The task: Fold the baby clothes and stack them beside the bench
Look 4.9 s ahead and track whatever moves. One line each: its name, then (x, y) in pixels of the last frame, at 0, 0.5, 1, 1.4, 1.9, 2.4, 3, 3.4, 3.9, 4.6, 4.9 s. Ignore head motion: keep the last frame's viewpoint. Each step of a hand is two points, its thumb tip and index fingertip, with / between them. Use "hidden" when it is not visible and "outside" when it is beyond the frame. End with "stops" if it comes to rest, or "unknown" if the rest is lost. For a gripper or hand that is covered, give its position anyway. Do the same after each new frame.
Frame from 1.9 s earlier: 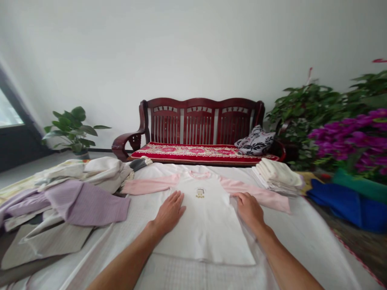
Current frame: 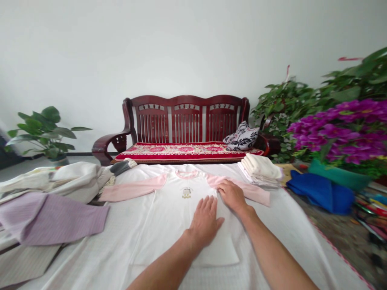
left hand: (222, 217)/(218, 199) (228, 228)/(226, 208) (231, 241)/(231, 217) (179, 210)/(182, 196) (172, 206)/(168, 192) (168, 202)/(168, 193) (111, 186)/(115, 185) (123, 171)/(124, 173) (172, 187)/(173, 188) (120, 181)/(127, 175) (146, 193)/(154, 190)
right hand: (221, 188)/(216, 189) (221, 187)/(219, 188) (217, 189)/(215, 190) (202, 188)/(199, 182) (190, 196)/(193, 185) (191, 196)/(192, 186) (191, 196)/(192, 187) (191, 196)/(191, 188) (192, 196)/(191, 188) (193, 195)/(191, 189) (172, 172)/(171, 175)

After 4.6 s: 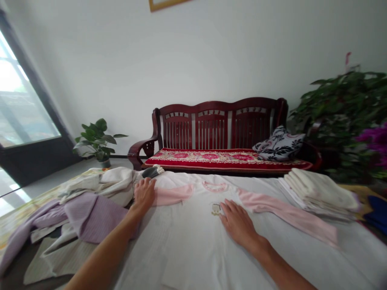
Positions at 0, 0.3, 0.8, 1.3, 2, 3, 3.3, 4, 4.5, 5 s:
left hand: (151, 188)/(156, 182) (174, 203)/(181, 200) (176, 207)/(183, 203) (174, 196)/(175, 201) (165, 194)/(168, 191) (210, 197)/(205, 184) (225, 202)/(230, 200) (256, 224)/(260, 214) stops
right hand: (224, 212)/(221, 205) (200, 183)/(198, 185) (182, 185)/(184, 185) (189, 175)/(188, 177) (220, 178)/(216, 179) (246, 182)/(246, 186) (255, 189)/(261, 196) (260, 191)/(259, 192) (321, 224)/(328, 233) (326, 220)/(325, 223)

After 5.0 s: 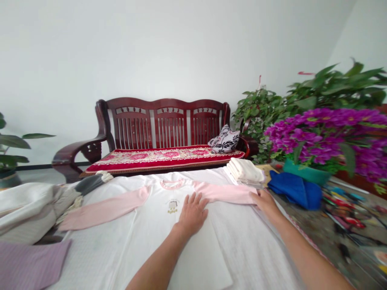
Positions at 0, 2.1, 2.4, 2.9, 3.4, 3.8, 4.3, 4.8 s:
right hand: (250, 193)/(250, 195) (202, 200)/(204, 196) (205, 199)/(199, 202) (208, 185)/(202, 183) (199, 180)/(199, 182) (197, 180)/(197, 182) (199, 178)/(195, 178) (202, 187)/(196, 187)

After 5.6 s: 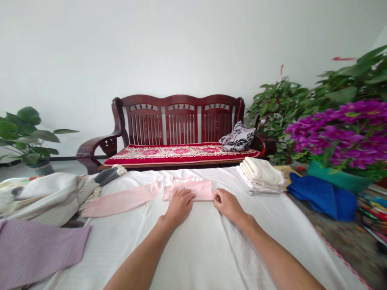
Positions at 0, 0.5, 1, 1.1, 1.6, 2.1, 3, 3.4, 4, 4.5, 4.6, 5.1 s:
left hand: (190, 201)/(196, 196) (186, 195)/(189, 198) (180, 194)/(177, 182) (177, 194)/(174, 183) (107, 195)/(113, 190) (103, 195)/(103, 196) (142, 199)/(144, 186) (154, 200)/(155, 188) (153, 200)/(159, 199) (158, 207)/(163, 202) (160, 204)/(164, 203) (170, 192)/(166, 183)
right hand: (218, 200)/(215, 200) (222, 191)/(216, 190) (196, 191)/(201, 181) (198, 191)/(202, 180) (171, 199)/(170, 188) (168, 201)/(167, 191) (175, 189)/(176, 180) (195, 185)/(195, 183) (204, 182)/(203, 181) (206, 184)/(207, 185) (207, 186)/(208, 186) (209, 185)/(210, 186)

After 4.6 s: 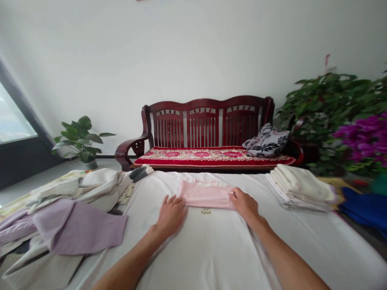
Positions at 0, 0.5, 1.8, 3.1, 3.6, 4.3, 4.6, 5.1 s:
white baby shirt with pink sleeves: (206, 224) (207, 224) (209, 237) (209, 237) (209, 237) (208, 228) (208, 211) (208, 208)
left hand: (185, 206)/(187, 205) (193, 195)/(189, 185) (164, 219)/(173, 211) (155, 260)/(163, 262) (155, 264)/(161, 271) (165, 248)/(168, 251) (172, 207)/(170, 216) (172, 210)/(171, 201)
right hand: (231, 192)/(232, 193) (233, 192)/(234, 193) (253, 221)/(238, 210) (262, 267)/(249, 267) (262, 271)/(249, 270) (250, 235)/(246, 239) (244, 211)/(251, 225) (244, 214)/(246, 211)

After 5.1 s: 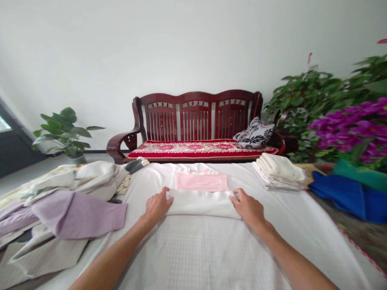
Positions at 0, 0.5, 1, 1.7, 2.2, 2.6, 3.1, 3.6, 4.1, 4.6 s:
white baby shirt with pink sleeves: (202, 193) (202, 194) (202, 195) (201, 180) stops
left hand: (170, 196)/(168, 189) (174, 217)/(179, 200) (165, 214)/(169, 217) (171, 174)/(172, 177) (179, 174)/(172, 168) unknown
right hand: (233, 196)/(235, 194) (227, 216)/(221, 201) (235, 215)/(231, 219) (231, 177)/(228, 176) (223, 172)/(227, 168) (227, 173)/(227, 167) (227, 174)/(226, 169) (202, 180)/(203, 173) (219, 174)/(217, 173) (223, 174)/(220, 172)

